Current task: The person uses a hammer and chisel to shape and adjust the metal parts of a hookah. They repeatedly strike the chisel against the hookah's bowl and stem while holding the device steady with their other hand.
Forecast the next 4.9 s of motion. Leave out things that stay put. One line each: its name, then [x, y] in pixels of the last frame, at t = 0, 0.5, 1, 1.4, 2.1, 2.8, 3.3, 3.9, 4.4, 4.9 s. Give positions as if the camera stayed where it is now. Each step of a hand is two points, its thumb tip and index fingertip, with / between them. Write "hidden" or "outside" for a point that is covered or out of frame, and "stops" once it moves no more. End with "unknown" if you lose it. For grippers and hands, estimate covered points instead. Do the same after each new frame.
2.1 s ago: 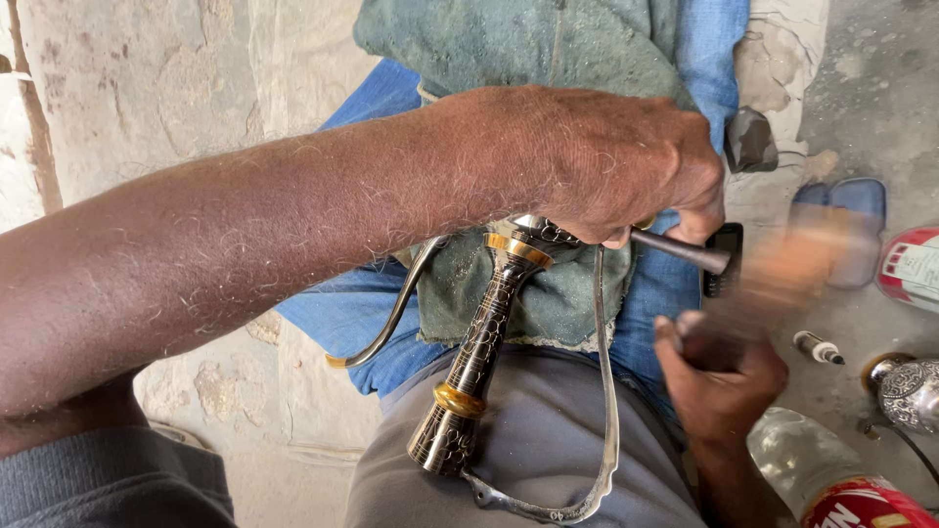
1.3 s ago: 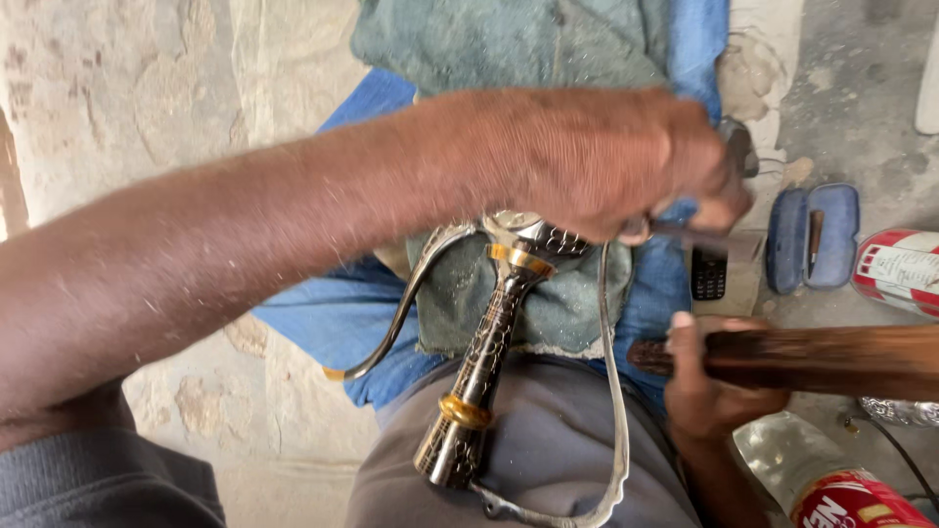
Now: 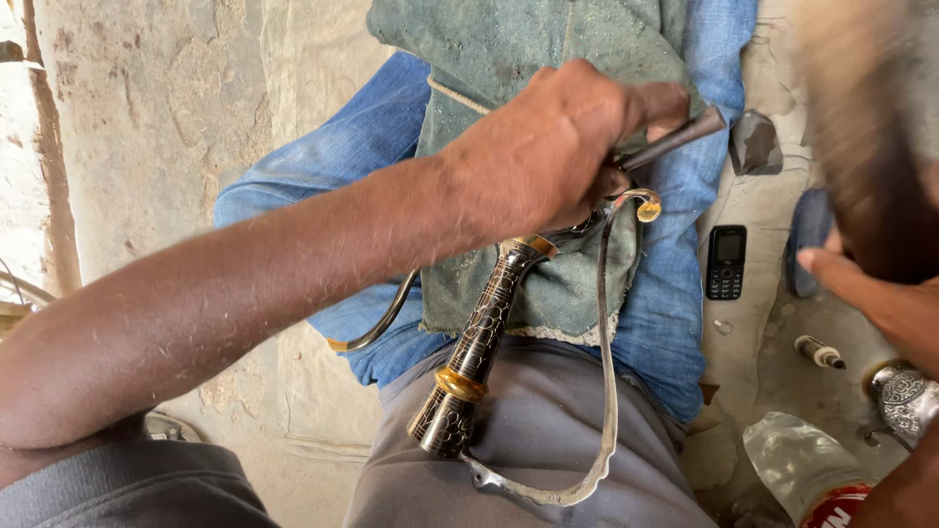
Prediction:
small steel chisel: [668, 144] [655, 142] [674, 212] [666, 235] [681, 160] [675, 164] [670, 164] [630, 125] [582, 117] [607, 134]
wooden mallet stick: [866, 139] [885, 279] [799, 253] [753, 296] [826, 282] [849, 253] [846, 273] [869, 110] outside [853, 111]
left hand: [621, 174]/[684, 101] [609, 183]/[650, 119] [621, 219]/[690, 197] [613, 228]/[674, 218] [639, 187]/[715, 141] [608, 195]/[675, 161] [630, 199]/[705, 149] [603, 172]/[630, 103] [579, 171]/[577, 99] [592, 183]/[596, 124]
right hand: [793, 255]/[811, 183] [799, 288]/[837, 287] [695, 318]/[724, 317] [685, 327]/[715, 337] [691, 316]/[739, 297] [737, 309]/[790, 286] [738, 306]/[793, 255] [871, 249]/[888, 245] [865, 202]/[888, 185] [841, 230]/[866, 199]

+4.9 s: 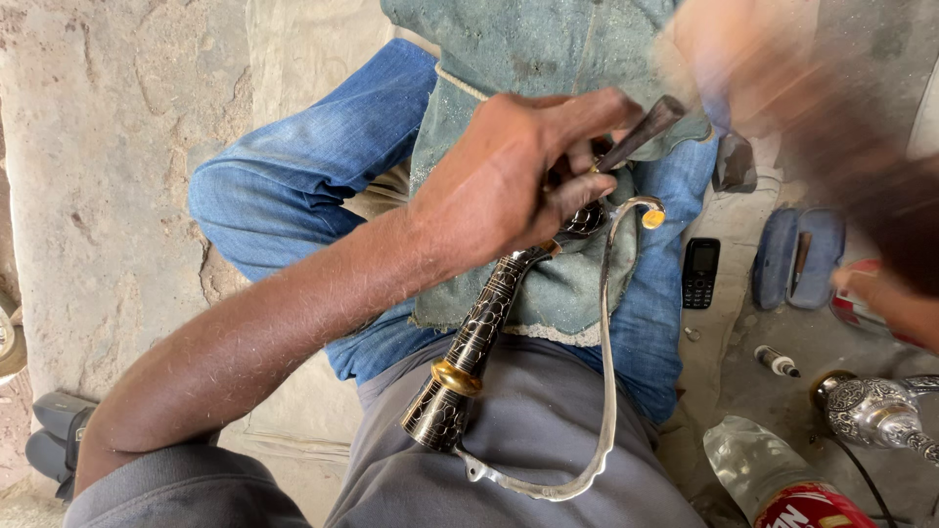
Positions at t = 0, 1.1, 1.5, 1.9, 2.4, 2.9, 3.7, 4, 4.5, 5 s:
small steel chisel: [635, 136] [647, 263] [650, 124] [619, 118] [609, 125] [561, 130] [547, 164] [583, 151] [617, 157] [657, 220]
wooden mallet stick: [829, 139] [710, 332] [811, 351] [828, 241] [899, 74] [881, 12] [751, 86] [794, 85] [885, 121] [795, 266]
left hand: [613, 184]/[628, 125] [635, 222]/[650, 240] [621, 158]/[646, 123] [594, 176]/[619, 96] [590, 175]/[603, 96] [567, 186]/[555, 111] [565, 200]/[541, 137] [579, 203]/[574, 129] [587, 203]/[605, 140] [604, 212]/[668, 185]
right hand: [812, 249]/[835, 221] [649, 329]/[685, 329] [679, 312]/[699, 317] [744, 269]/[807, 198] [833, 184]/[828, 154] [822, 161]/[820, 121] [852, 181]/[839, 161] [862, 191]/[859, 174] [868, 251]/[840, 272] [786, 307]/[811, 302]

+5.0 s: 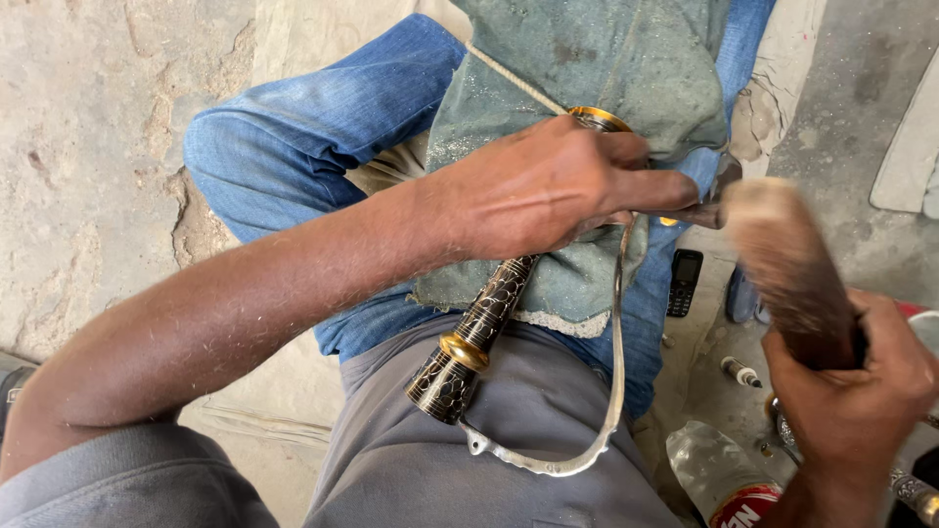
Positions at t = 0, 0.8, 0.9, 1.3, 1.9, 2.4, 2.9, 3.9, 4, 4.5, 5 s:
small steel chisel: [687, 214] [661, 280] [658, 289] [765, 199] [541, 180] [550, 176] [587, 181] [691, 95] [710, 134] [700, 205] [700, 207]
wooden mallet stick: [792, 276] [804, 415] [733, 346] [828, 350] [860, 188] [727, 146] outside [819, 296] [819, 283] [805, 287] [751, 284]
left hand: [635, 202]/[702, 181] [653, 239]/[647, 245] [657, 252]/[645, 258] [671, 186]/[762, 167] [571, 213]/[554, 169] [576, 211]/[556, 169] [594, 222]/[601, 172] [657, 148]/[743, 74] [668, 168]/[741, 117] [642, 207]/[711, 196] [640, 210]/[711, 203]
right hand: [780, 313]/[804, 310] [733, 295]/[758, 308] [706, 288]/[724, 299] [731, 270]/[754, 286] [859, 290]/[883, 271] [890, 251]/[872, 217] [873, 290]/[877, 248] [711, 297]/[755, 286] [709, 299]/[741, 293] [692, 309]/[713, 305] [687, 323]/[712, 313]

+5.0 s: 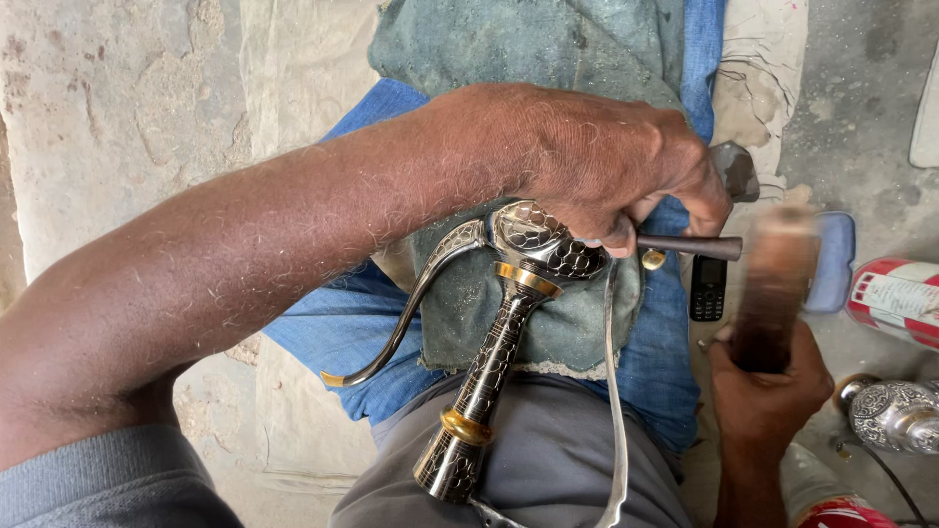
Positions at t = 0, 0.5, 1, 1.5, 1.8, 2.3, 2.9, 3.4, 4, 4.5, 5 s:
small steel chisel: [682, 245] [678, 263] [683, 218] [673, 263] [669, 277] [671, 226] [627, 207] [632, 223] [637, 267] [614, 271] [562, 217]
wooden mallet stick: [773, 293] [837, 363] [838, 332] [800, 317] [833, 383] [842, 344] [806, 292] [887, 364] [919, 356] [813, 285] [868, 106]
left hand: [620, 257]/[694, 239] [622, 263]/[693, 251] [633, 253]/[711, 200] [617, 275]/[671, 255] [609, 263]/[685, 255] [625, 256]/[699, 209] [594, 252]/[635, 180] [603, 249]/[659, 180] [604, 251]/[662, 241] [593, 274]/[612, 247] [555, 256]/[552, 199]
right hand: [711, 342]/[735, 329] [740, 347]/[776, 343] [738, 336]/[770, 328] [729, 345]/[753, 337] [736, 342]/[773, 343] [764, 327]/[811, 317] [706, 341]/[740, 315] [813, 329]/[886, 315] [850, 328]/[886, 324] [798, 328]/[821, 345] [924, 245]/outside

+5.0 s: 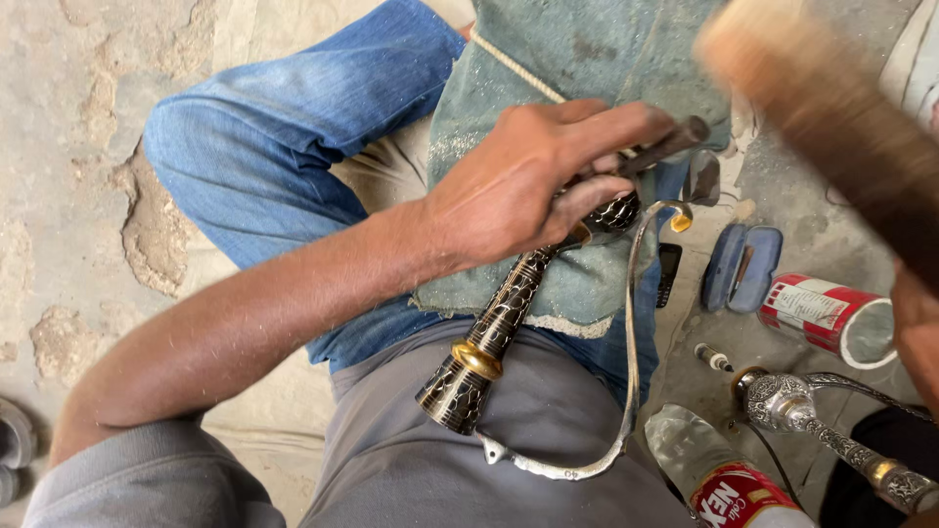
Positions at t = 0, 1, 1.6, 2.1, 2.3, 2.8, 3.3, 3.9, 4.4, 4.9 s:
small steel chisel: [657, 153] [666, 155] [692, 201] [680, 249] [670, 281] [652, 272] [672, 238] [638, 171] [591, 180] [569, 173]
wooden mallet stick: [844, 132] [924, 315] [812, 268] [765, 319] [734, 351] [790, 397] [774, 327] [921, 309] [738, 190] [738, 155]
left hand: [633, 194]/[657, 130] [641, 202]/[663, 133] [651, 231]/[734, 168] [657, 236]/[729, 237] [675, 253]/[690, 273] [630, 258]/[654, 282] [643, 235]/[701, 233] [607, 211]/[649, 143] [589, 210]/[603, 154] [578, 198]/[567, 137]
right hand: [861, 255]/[875, 267] [849, 241]/[885, 226] [737, 340]/[778, 327] [713, 338]/[763, 337] [705, 318]/[755, 339] [691, 320]/[718, 332] [694, 338]/[737, 339] [839, 289]/[870, 294] [820, 277]/[849, 275] [865, 198]/[871, 187]

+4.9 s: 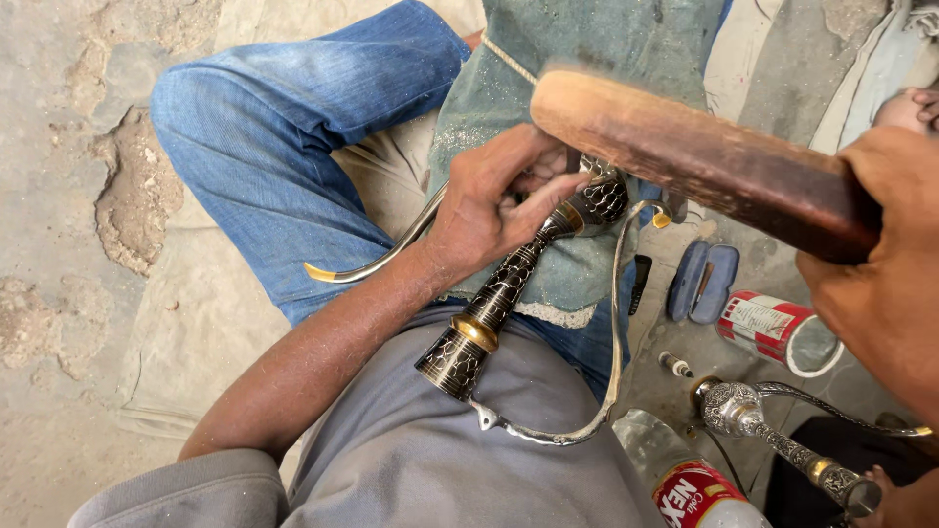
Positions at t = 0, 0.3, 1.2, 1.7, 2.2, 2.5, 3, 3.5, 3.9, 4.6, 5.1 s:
small steel chisel: [572, 161] [559, 164] [672, 200] [660, 232] [646, 250] [630, 271] [646, 171] [655, 189] [635, 195] [625, 170] [647, 207]
wooden mallet stick: [712, 164] [710, 150] [800, 269] [815, 369] [796, 398] [690, 324] [784, 309] [836, 278] [794, 255] [789, 247] [822, 270]
left hand: [578, 186]/[573, 128] [574, 188]/[557, 150] [640, 222]/[700, 178] [622, 230]/[683, 220] [643, 226]/[678, 254] [644, 247]/[645, 255] [628, 204]/[668, 147] [620, 211]/[668, 169] [608, 210]/[641, 173] [609, 208]/[626, 151] [614, 221]/[649, 188]
right hand: [814, 205]/[819, 197] [798, 200]/[845, 177] [728, 324]/[767, 317] [714, 319]/[752, 326] [682, 315]/[708, 322] [672, 310]/[691, 317] [713, 317]/[762, 281] [773, 334]/[818, 308] [795, 334]/[836, 315] [782, 323]/[830, 278] [789, 322]/[833, 289]

